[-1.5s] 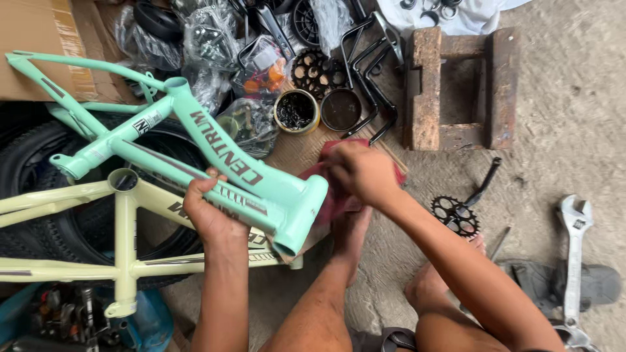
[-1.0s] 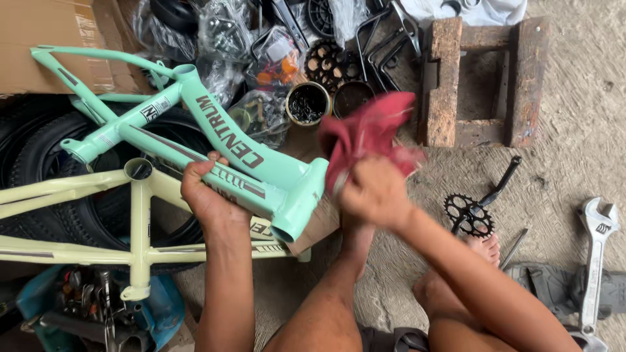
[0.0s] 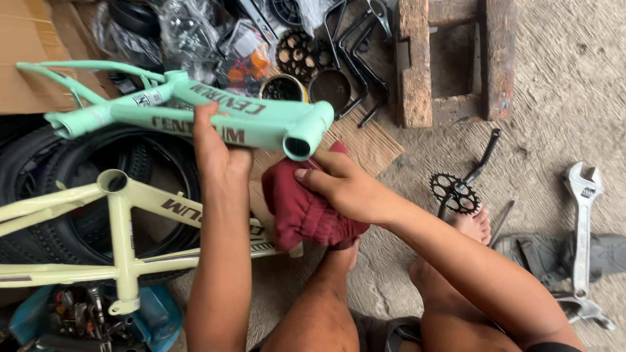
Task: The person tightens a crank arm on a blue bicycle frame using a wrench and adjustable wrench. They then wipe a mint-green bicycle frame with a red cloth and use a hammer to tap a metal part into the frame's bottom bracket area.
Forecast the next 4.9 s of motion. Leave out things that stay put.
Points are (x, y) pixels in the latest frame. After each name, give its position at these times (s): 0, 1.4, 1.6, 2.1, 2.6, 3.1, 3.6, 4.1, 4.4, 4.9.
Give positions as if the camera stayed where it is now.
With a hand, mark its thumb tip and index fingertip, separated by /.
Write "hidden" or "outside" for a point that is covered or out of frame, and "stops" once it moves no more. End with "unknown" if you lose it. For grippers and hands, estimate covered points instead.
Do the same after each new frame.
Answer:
mint-green bicycle frame: (181, 110) (161, 128) (161, 134) (113, 157) (27, 74) outside outside outside outside outside
red cloth: (308, 203) (376, 188) stops
left hand: (213, 103)/(218, 96) (242, 138)/(247, 125) (237, 155)/(238, 144) (207, 202)/(202, 186) (278, 233)/(266, 205) (426, 189)/(430, 140) (390, 181)/(395, 150) (382, 173)/(391, 153) (382, 162)/(390, 150) (381, 155)/(389, 144)
right hand: (309, 170)/(296, 159) (380, 119)/(370, 120) (339, 126)/(327, 141) (299, 191)/(281, 170) (344, 208)/(302, 121) (563, 144)/(606, 28) outside (605, 61)/(610, 28) (610, 26)/outside outside

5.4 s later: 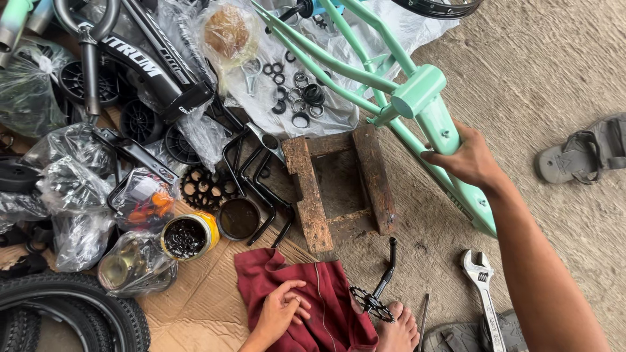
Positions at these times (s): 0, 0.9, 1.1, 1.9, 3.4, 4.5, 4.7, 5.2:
mint-green bicycle frame: (416, 117) (399, 145) (393, 142) (386, 178) stops
red cloth: (308, 303) (308, 303) (308, 303) (300, 333) outside (275, 344) (270, 341) (256, 349)
left hand: (299, 296)/(308, 280) (295, 306)/(303, 288) (290, 307)/(299, 290) (270, 319)/(271, 310) outside (225, 320)/(251, 309) outside/(238, 342) (209, 343)/(221, 318)
right hand: (424, 158)/(435, 122) (421, 193)/(437, 149) (416, 192)/(440, 150) outside/(282, 351) outside outside/(268, 344) (318, 342)/(276, 336) outside

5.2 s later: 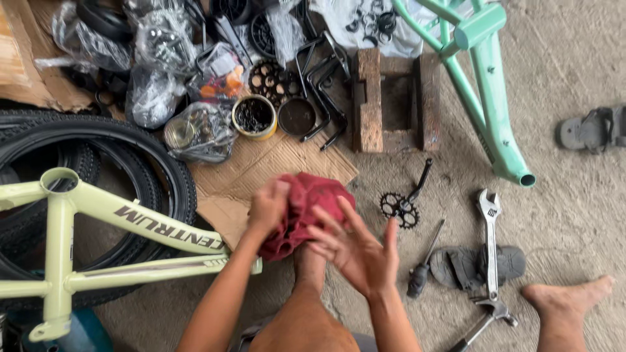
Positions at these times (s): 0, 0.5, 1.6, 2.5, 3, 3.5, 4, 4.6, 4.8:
mint-green bicycle frame: (474, 64) (474, 64) (474, 64) (528, 50) (416, 97) (359, 119) (354, 129) (372, 139) (368, 133)
red cloth: (305, 213) (304, 213) (291, 229) (294, 211) (266, 212) stops
left hand: (283, 186)/(289, 176) (302, 226)/(303, 201) (282, 211)/(277, 203) (291, 200)/(281, 182) (364, 186)/(357, 167) (333, 187)/(327, 175) (341, 191)/(328, 177) (379, 206)/(355, 171) (377, 204)/(353, 171)
right hand: (380, 219)/(333, 197) (316, 203)/(290, 196) (386, 199)/(377, 192) (522, 91)/(545, 76) (435, 127)/(428, 127) (379, 132)/(364, 139) (381, 132)/(356, 140) stops

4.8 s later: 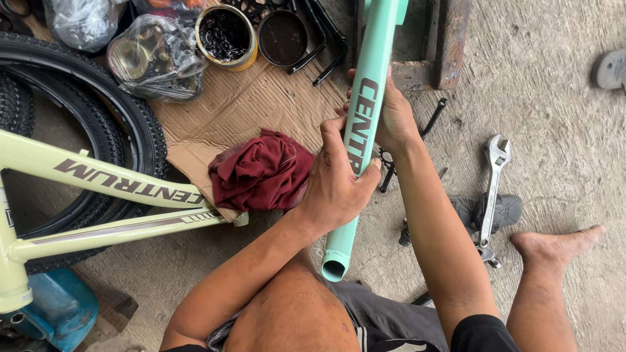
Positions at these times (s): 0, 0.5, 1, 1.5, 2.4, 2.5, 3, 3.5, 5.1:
mint-green bicycle frame: (374, 68) (377, 58) (330, 51) (318, 49) (310, 48) (310, 48) (345, 40) (371, 57) hidden
left hand: (378, 161)/(352, 120) (339, 162)/(327, 127) (298, 147)/(287, 127) (295, 142)/(280, 123) (294, 137)/(279, 123) (294, 138)/(279, 123) (312, 137)/(295, 115) (268, 79)/(236, 38) (472, 124)/(550, 91)
right hand: (393, 68)/(352, 74) (395, 84)/(382, 91) (347, 82)/(349, 90) (339, 76)/(342, 81) (335, 82)/(330, 91) (338, 84)/(330, 91) (372, 91)/(357, 94) (369, 91)/(371, 94) (609, 254)/outside

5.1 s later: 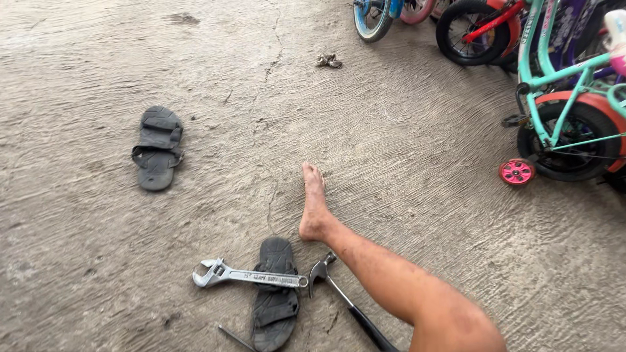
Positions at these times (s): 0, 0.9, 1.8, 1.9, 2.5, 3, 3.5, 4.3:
left hand: outside/(107, 306) outside outside outside outside outside outside outside
right hand: (295, 206)/(312, 166) (284, 176)/(300, 172) outside outside outside outside outside outside

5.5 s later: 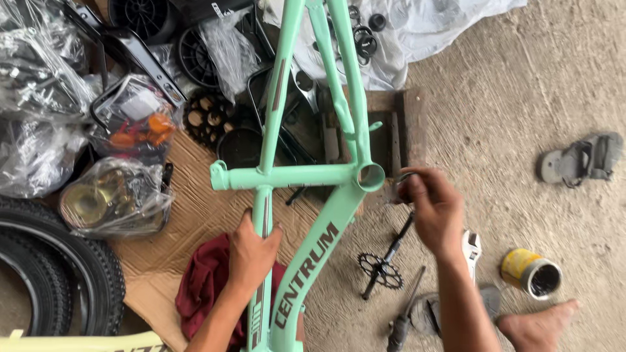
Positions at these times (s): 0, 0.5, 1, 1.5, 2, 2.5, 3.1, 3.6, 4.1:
mint-green bicycle frame: (303, 196) (322, 249) outside outside outside outside outside outside outside
dark metal bearing cup: (407, 186) (435, 334) outside outside outside hidden hidden hidden hidden
left hand: (279, 224)/(264, 222) (296, 257)/(279, 234) outside outside outside outside outside outside (343, 242)/(359, 203)
right hand: (414, 178)/(406, 171) (448, 333)/(437, 319) outside outside outside outside outside outside outside

